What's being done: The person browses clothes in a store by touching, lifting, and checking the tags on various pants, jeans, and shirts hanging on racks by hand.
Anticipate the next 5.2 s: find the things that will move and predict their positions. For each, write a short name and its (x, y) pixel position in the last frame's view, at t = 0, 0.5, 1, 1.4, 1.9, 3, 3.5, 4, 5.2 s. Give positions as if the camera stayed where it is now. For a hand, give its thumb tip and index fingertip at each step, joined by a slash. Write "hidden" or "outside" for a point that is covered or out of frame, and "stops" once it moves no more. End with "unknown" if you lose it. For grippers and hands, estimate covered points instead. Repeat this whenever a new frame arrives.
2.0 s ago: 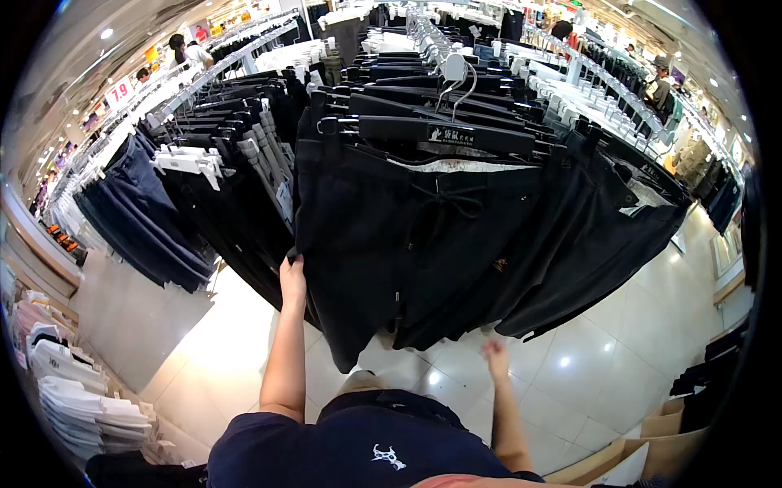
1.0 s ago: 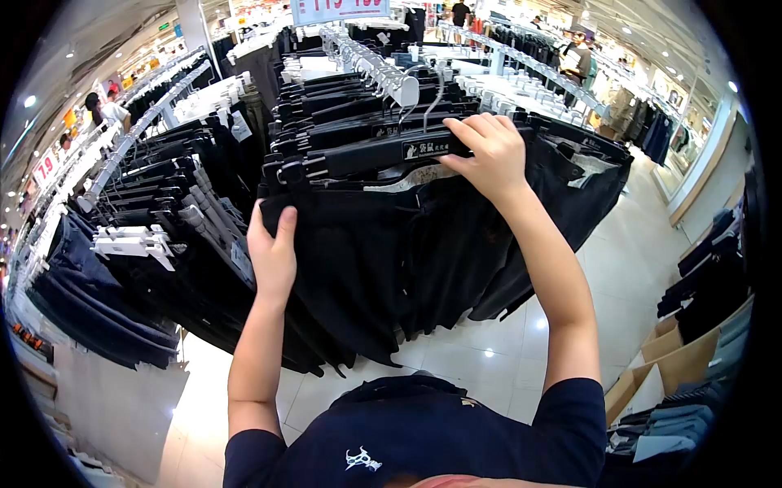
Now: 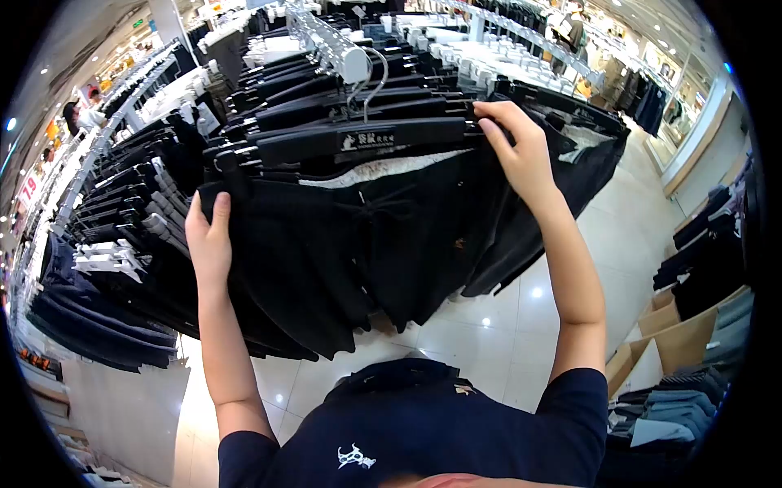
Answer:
black drawstring pants: (360, 238) (366, 245) (383, 244) (403, 239) (385, 229) stops
black pants on white hanger: (147, 305) (147, 305) (147, 305) (147, 305) (147, 305) (180, 353) (157, 364) (164, 344) (169, 347)
black pants on white hanger: (162, 295) (162, 295) (162, 295) (162, 295) (162, 295) (162, 295) (153, 309) (164, 299) (167, 331)
left hand: (224, 190)/(226, 191) (238, 225)/(227, 214) (298, 287)/(272, 275) (273, 299)/(266, 289) (223, 311)/(200, 320) (181, 385)/(189, 389) (160, 411)/(171, 417) (160, 388)/(163, 395) (184, 379)/(187, 383)
right hand: (484, 124)/(483, 109) (465, 225)/(464, 216) (423, 303)/(426, 292) (447, 369)/(448, 371) (437, 347)/(435, 347) (375, 348)/(375, 345) (231, 338)/(226, 298) (241, 313)/(248, 313) (215, 318)/(221, 289)

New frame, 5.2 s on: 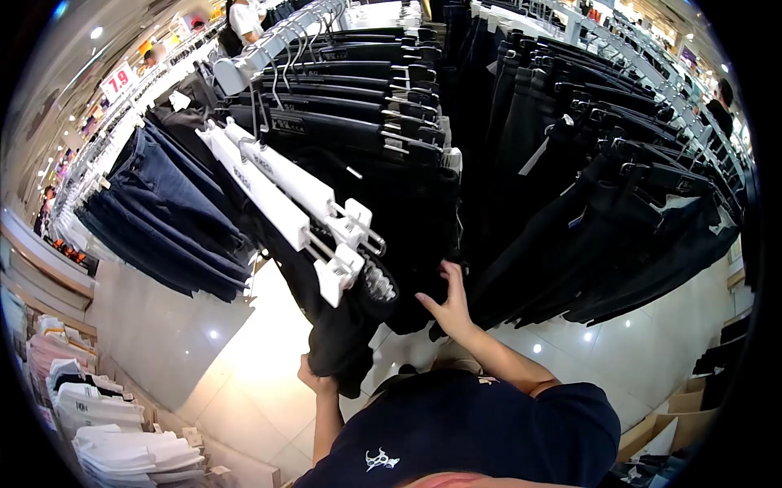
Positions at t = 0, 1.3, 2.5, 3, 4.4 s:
black pants on white hanger: (318, 311) (334, 296) hidden hidden hidden
black pants on white hanger: (360, 299) (385, 290) hidden hidden hidden
left hand: (322, 353)/(321, 357) (355, 339)/(351, 335) (649, 383)/(643, 378) unknown
right hand: (422, 291)/(445, 258) (402, 317)/(402, 320) (606, 396)/(603, 403) (613, 403)/(607, 409) (698, 292)/(699, 278)

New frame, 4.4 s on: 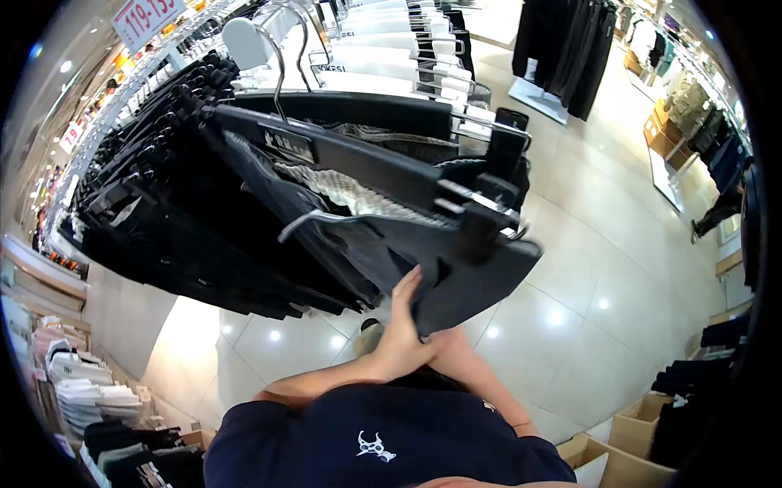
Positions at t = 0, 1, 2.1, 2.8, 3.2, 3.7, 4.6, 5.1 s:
dark gray trousers: (397, 262) (242, 331) (372, 275) (400, 242) (409, 235) (409, 265) (420, 241) (423, 224)
left hand: (445, 331)/(420, 280) (220, 393)/(216, 380) (395, 337)/(376, 303) (304, 261)/(277, 248) (346, 267)/(334, 244) (329, 347)/(330, 337) (322, 361)/(317, 365) (328, 399)/(332, 391)
right hand: (412, 337)/(411, 312) (452, 279)/(467, 233) (389, 377)/(376, 287) (488, 300)/(486, 295) (441, 312)/(454, 308) (461, 358)/(471, 357) (452, 362)/(455, 364) (334, 375)/(346, 386)

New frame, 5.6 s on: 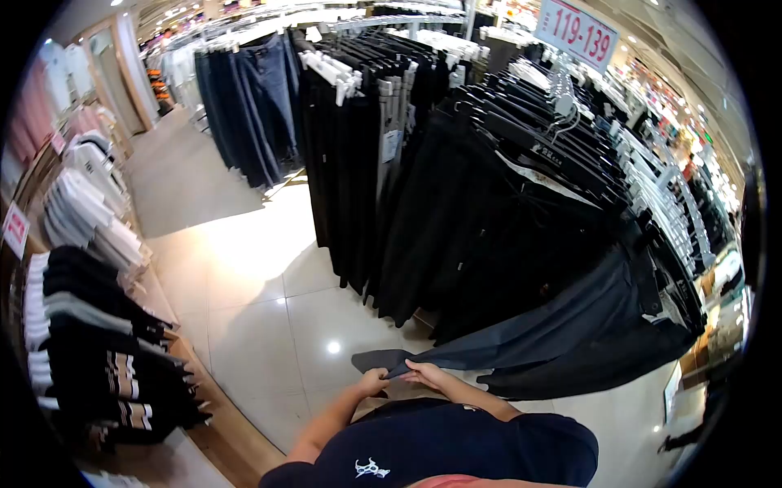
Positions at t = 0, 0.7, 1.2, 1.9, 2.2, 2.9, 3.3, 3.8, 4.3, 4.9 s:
dark blue jeans: hidden hidden hidden hidden hidden (235, 100) (235, 100) (235, 100) (235, 100) (229, 76)
left hand: (388, 382)/(383, 379) (311, 346)/(308, 346) (310, 304)/(307, 304) (235, 283)/(235, 287) (229, 280)/(228, 284) (203, 212)/(206, 215) (190, 223)/(190, 227) (174, 181)/(176, 183) (209, 72)/(209, 69) (213, 78)/(220, 71)
right hand: (406, 360)/(400, 367) (399, 275)/(390, 281) (382, 126)/(394, 113) (314, 177)/(320, 172) (305, 230)/(309, 231) (240, 152)/(253, 141) (222, 105)/(235, 112) (237, 106)/(243, 108) (235, 119)/(233, 123) (210, 69)/(213, 66)

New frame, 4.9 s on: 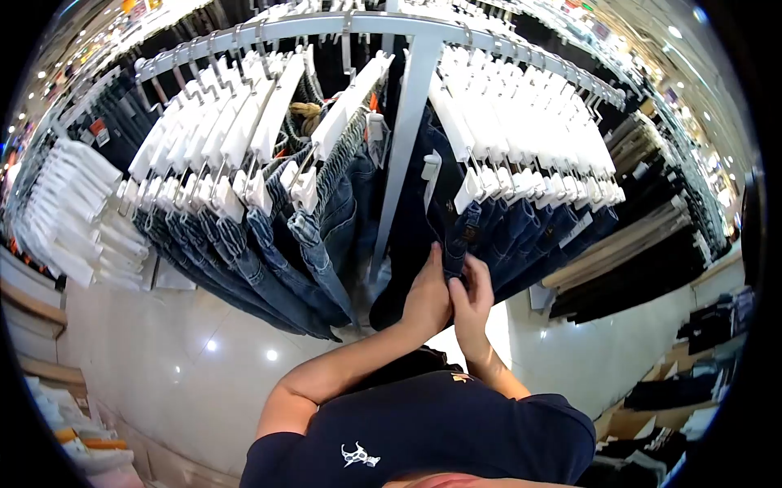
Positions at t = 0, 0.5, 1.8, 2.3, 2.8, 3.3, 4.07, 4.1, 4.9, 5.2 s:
dark blue jeans: (440, 238) (461, 233) (374, 226) (427, 261) (435, 254) (451, 246) stops
faded blue drawstring jeans: (336, 232) (336, 232) (336, 232) (318, 224) (317, 240) (313, 255) (416, 240) (415, 239) (388, 243) (348, 248)
faded blue drawstring jeans: (287, 256) (287, 256) (287, 256) (287, 256) (287, 256) (287, 256) (287, 256) (287, 256) (306, 229) (298, 241)
left hand: (449, 289)/(436, 249) (453, 295)/(470, 286) (354, 230)/(353, 208) (335, 271)/(297, 250) (287, 263)/(287, 253) (272, 280)/(283, 267) (333, 297)/(312, 279) (319, 294)/(292, 281) (294, 289)/(295, 286) (306, 300)/(299, 292)
right hand: (453, 279)/(462, 260) (503, 253)/(499, 244) (478, 264)/(480, 236) (458, 278)/(480, 244) (390, 254)/(425, 218) (389, 273)/(388, 250) (465, 264)/(458, 254) (465, 264)/(457, 254) (419, 293)/(429, 282) (357, 343)/(361, 331)

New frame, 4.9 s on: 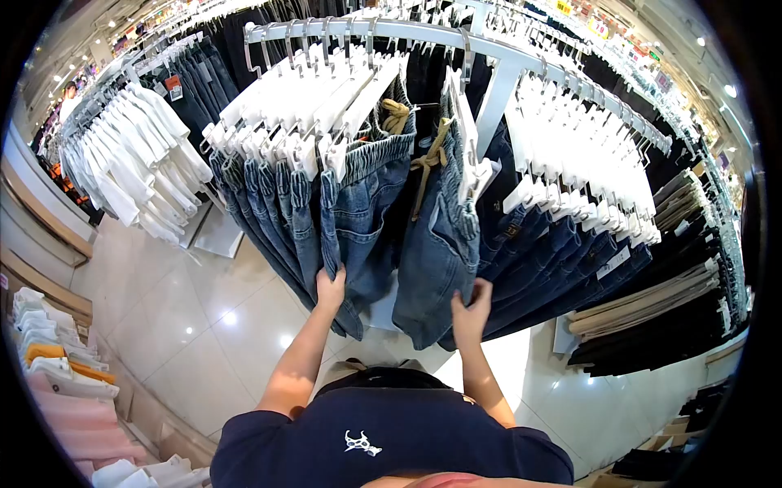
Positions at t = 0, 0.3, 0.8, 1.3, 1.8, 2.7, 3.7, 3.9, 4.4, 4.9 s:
faded blue drawstring jeans: (437, 244) (397, 245) (411, 222) hidden hidden hidden hidden hidden hidden hidden
faded blue drawstring jeans: (360, 220) (351, 227) (376, 225) hidden hidden hidden hidden hidden hidden hidden
left hand: (340, 266)/(341, 265) (348, 281)/(342, 273) (325, 332)/(327, 333) (218, 401)/(222, 403) (284, 413)/(291, 416) (297, 460)/(301, 455) unknown
right hand: (458, 294)/(469, 285) (382, 337)/(389, 328) (304, 303)/(326, 272) (295, 279)/(316, 285) (237, 323)/(244, 319) (196, 462)/(193, 460) unknown

